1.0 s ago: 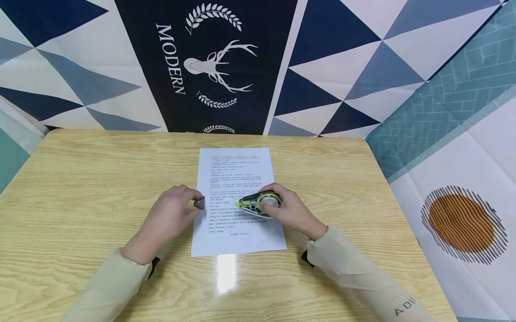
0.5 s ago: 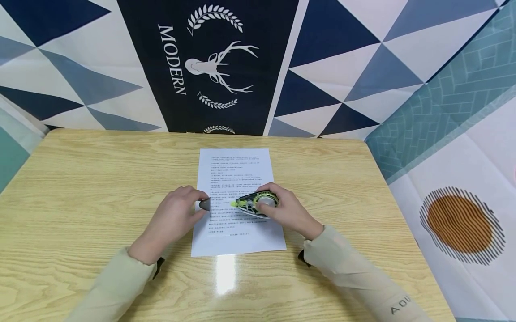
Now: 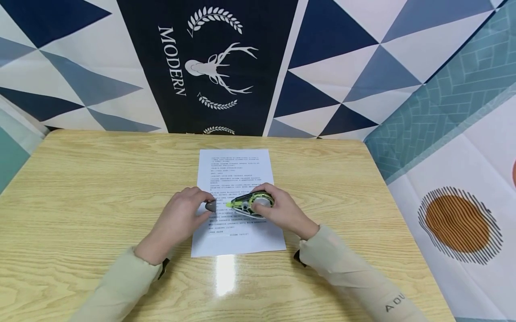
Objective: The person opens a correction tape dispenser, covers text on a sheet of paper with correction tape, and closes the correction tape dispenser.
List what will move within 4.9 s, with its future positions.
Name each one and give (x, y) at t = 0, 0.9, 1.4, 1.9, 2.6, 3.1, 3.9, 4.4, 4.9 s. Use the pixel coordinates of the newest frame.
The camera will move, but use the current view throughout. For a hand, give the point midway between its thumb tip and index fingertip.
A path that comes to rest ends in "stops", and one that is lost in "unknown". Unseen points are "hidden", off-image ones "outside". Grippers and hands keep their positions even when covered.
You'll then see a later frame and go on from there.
green and black correction tape dispenser: (252, 204) (249, 206) (249, 205) (250, 206) (248, 214) (253, 211) (275, 199) (286, 193) (293, 190)
small dark dispenser cap: (211, 206) (222, 207) (224, 206) (226, 207) (223, 207) (231, 198) (258, 182) (274, 175) (283, 172)
left hand: (220, 207) (232, 208) (233, 206) (237, 207) (234, 208) (221, 205) (215, 208) stops
right hand: (259, 200) (256, 201) (256, 200) (257, 201) (258, 208) (264, 205) (289, 194) (301, 189) (308, 186)

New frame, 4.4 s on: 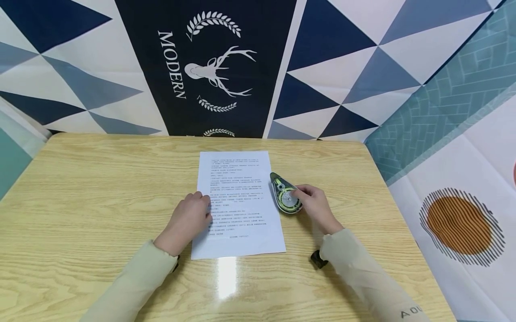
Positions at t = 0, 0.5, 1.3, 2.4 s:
green and black correction tape dispenser: (286, 195) (293, 192) (297, 190) (300, 190)
small dark dispenser cap: (274, 177) (283, 173) (288, 172) (293, 173)
right hand: (301, 190) (308, 188) (311, 186) (316, 187)

